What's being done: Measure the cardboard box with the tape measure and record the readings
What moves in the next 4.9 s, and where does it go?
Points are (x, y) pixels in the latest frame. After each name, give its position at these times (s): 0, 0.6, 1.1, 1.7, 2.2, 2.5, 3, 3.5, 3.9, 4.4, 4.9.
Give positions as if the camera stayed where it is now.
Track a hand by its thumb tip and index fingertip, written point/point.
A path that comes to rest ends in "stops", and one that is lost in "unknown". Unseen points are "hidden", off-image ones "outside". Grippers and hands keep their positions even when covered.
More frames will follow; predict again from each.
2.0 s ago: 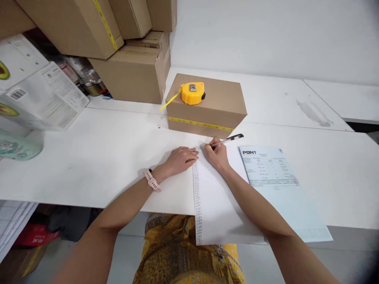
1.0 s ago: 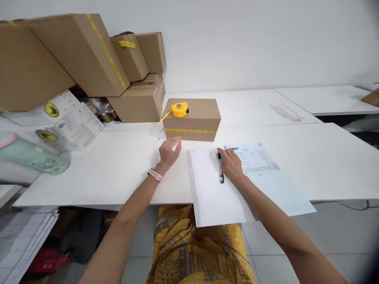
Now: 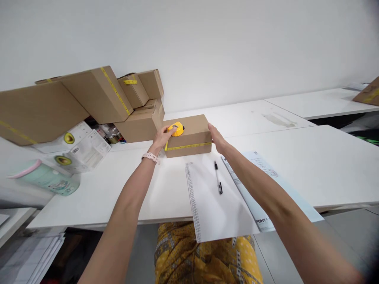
cardboard box with yellow tape: (188, 136) (186, 152) (179, 154) stops
yellow tape measure: (176, 129) (173, 147) (179, 147) (143, 142) (142, 146) (142, 147) (142, 147) (141, 150) (200, 199) (200, 182) (201, 186)
left hand: (176, 128)/(174, 129) (176, 149)/(168, 145) (184, 148)/(183, 143) (140, 135)/(145, 136) (141, 139)/(145, 140) (139, 141)/(145, 141) (138, 141)/(146, 142) (138, 149)/(144, 150) (197, 198)/(197, 189) (196, 172)/(199, 175) (198, 173)/(201, 175)
right hand: (209, 123)/(206, 125) (211, 148)/(213, 140) (197, 133)/(192, 138) (209, 128)/(214, 129) (203, 134)/(205, 136) (203, 133)/(204, 138) (203, 134)/(205, 141) (206, 128)/(209, 133) (178, 127)/(182, 131) stops

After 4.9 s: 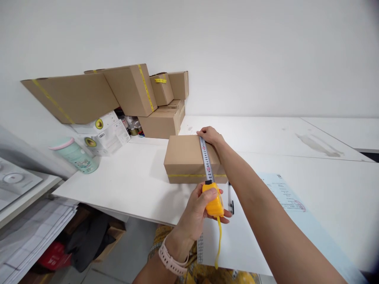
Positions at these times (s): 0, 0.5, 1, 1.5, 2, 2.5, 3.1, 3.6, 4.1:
cardboard box with yellow tape: (194, 159) (194, 159) (194, 159) (201, 157) (199, 145) stops
yellow tape measure: (213, 200) (210, 199) (154, 191) (159, 166) (171, 171) (196, 201) (198, 205) (189, 200) (189, 200)
left hand: (218, 188)/(217, 189) (216, 187)/(216, 188) (159, 190)/(155, 179) (163, 165)/(162, 156) (178, 170)/(174, 157) (199, 201)/(199, 188) (202, 204)/(202, 192) (185, 199)/(193, 188) (186, 200)/(193, 188)
right hand: (198, 133)/(201, 138) (198, 134)/(202, 139) (244, 139)/(240, 141) (224, 135)/(227, 137) (212, 121)/(214, 129) (218, 123)/(209, 118) (215, 126)/(203, 124) stops

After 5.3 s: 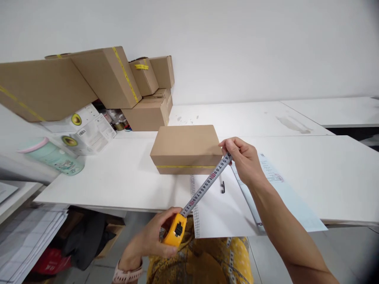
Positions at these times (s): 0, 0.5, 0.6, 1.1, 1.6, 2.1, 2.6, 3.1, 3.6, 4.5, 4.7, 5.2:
cardboard box with yellow tape: (186, 149) (186, 149) (186, 149) (190, 146) (200, 134) stops
yellow tape measure: (176, 231) (177, 190) (170, 164) (181, 143) (195, 128) stops
black and clear pen: (222, 182) (222, 182) (222, 182) (222, 182) (225, 171) (233, 161) (213, 158) (206, 152) stops
left hand: (176, 253)/(182, 210) (181, 203)/(171, 173) (177, 176)/(165, 153) (191, 157)/(187, 140) (204, 140)/(200, 124) (192, 161)/(195, 162) (191, 164)/(194, 166) (190, 166)/(193, 167) (191, 166)/(193, 167) (188, 160)/(191, 156) stops
right hand: (227, 138)/(219, 147) (227, 172)/(222, 173) (225, 170)/(225, 168) (222, 177)/(219, 172) (227, 176)/(220, 172) (228, 174)/(229, 169) (223, 156)/(211, 157) (194, 151)/(198, 156) (194, 154)/(201, 160) stops

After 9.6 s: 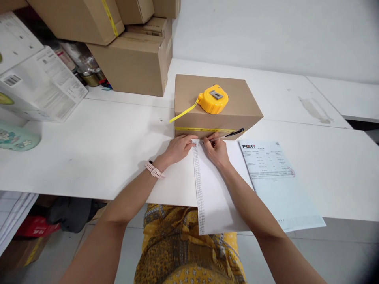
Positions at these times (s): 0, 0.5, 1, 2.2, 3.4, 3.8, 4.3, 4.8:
yellow tape measure: (214, 99) (214, 99) (214, 99) (214, 99) (214, 99) (214, 99) (214, 99) (220, 92)
black and clear pen: (225, 136) (224, 136) (224, 136) (225, 135) (225, 136) (232, 154) (230, 166) (230, 166)
left hand: (191, 143)/(197, 139) (191, 143)/(197, 139) (191, 144)/(197, 139) (191, 143)/(197, 139) (191, 143)/(197, 139) (191, 143)/(197, 139) (195, 132)/(196, 128) (234, 87)/(221, 78)
right hand: (205, 139)/(208, 143) (204, 139)/(208, 143) (204, 139)/(208, 143) (206, 139)/(210, 143) (207, 138)/(210, 143) (225, 147)/(221, 148) (239, 155)/(232, 146) (266, 147)/(256, 139)

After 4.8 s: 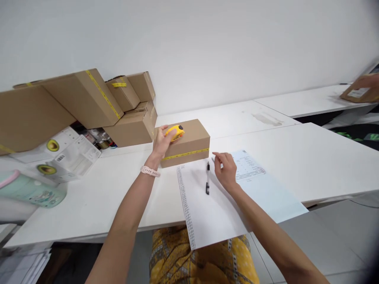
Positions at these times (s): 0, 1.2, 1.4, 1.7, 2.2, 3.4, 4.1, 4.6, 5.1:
yellow tape measure: (175, 133) (142, 137) (143, 138) (143, 138) (144, 140) (182, 161) (189, 156) (187, 158) (188, 159)
left hand: (177, 129)/(173, 126) (141, 130)/(145, 132) (142, 131)/(146, 133) (141, 132)/(146, 134) (142, 132)/(147, 134) (179, 149)/(186, 152) (183, 144)/(188, 148) (180, 146)/(188, 148) (182, 147)/(188, 149)
right hand: (217, 155)/(211, 152) (202, 123)/(204, 129) (199, 125)/(204, 129) (199, 126)/(201, 132) (199, 126)/(203, 134) (189, 116)/(188, 121) (181, 122)/(179, 120) (183, 125)/(177, 122) (183, 125)/(178, 122)

